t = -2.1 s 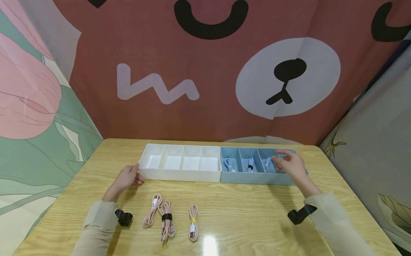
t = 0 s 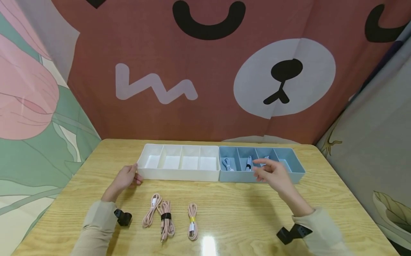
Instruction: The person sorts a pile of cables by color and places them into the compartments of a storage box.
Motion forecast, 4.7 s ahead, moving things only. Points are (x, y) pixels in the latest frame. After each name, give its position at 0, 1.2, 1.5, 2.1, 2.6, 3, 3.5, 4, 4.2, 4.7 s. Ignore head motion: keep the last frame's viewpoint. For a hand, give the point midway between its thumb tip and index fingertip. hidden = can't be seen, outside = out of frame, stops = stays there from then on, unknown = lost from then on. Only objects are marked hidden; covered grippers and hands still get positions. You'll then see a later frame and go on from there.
right hand: (254, 166) (230, 176) (224, 178) (208, 188) (199, 195) (193, 203) (190, 210) stops

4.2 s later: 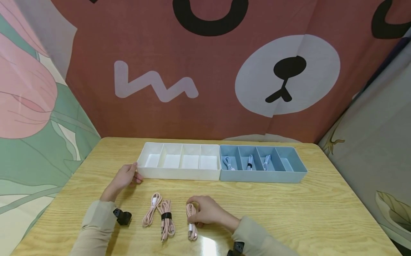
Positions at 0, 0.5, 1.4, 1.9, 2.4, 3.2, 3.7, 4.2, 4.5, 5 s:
pink cable with yellow tie: (191, 221) (192, 221) (192, 212) (194, 208) (196, 202) (199, 190) (200, 181) (202, 172) (206, 166) (211, 158)
right hand: (188, 213) (189, 212) (190, 203) (192, 197) (195, 192) (198, 180) (201, 171) (204, 162) (208, 157) (214, 149)

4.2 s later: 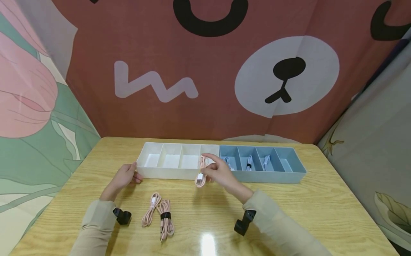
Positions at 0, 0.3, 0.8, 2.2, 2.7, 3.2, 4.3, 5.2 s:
pink cable with yellow tie: (202, 172) (205, 166) (211, 158) (208, 162) stops
right hand: (203, 162) (207, 157) (213, 149) (213, 153) (207, 158) (202, 164) (188, 181) (176, 195)

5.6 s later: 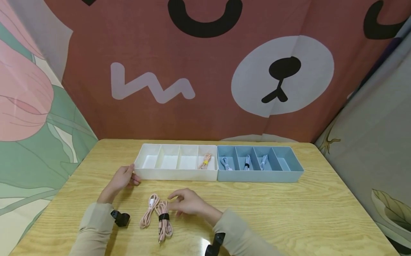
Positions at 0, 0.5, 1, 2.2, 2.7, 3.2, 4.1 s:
pink cable with black strap: (164, 219) (164, 219) (164, 219) (165, 218) (166, 213) (168, 206) (171, 192)
right hand: (168, 203) (164, 207) (164, 208) (164, 206) (166, 201) (168, 193) (172, 180)

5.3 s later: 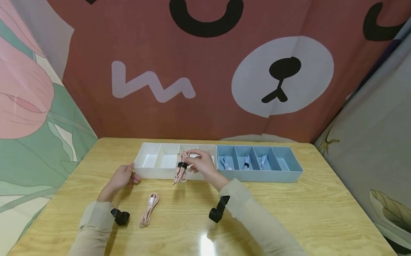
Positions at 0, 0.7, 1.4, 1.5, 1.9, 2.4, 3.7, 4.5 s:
pink cable with black strap: (182, 167) (188, 157) stops
right hand: (186, 156) (193, 147) (197, 145) (198, 145) (198, 148) (194, 153) (171, 177) (157, 193)

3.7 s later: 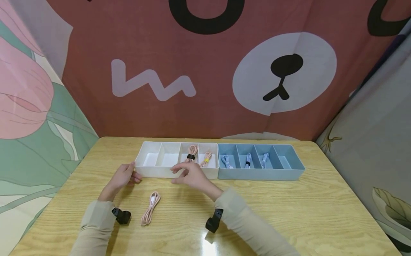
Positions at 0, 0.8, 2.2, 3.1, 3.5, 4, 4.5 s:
pink cable with white plug: (150, 208) (150, 208) (151, 209) (152, 201) (153, 198) (157, 192) (163, 178)
right hand: (172, 176) (158, 192) (156, 201) (159, 200) (160, 197) (163, 191) (169, 181)

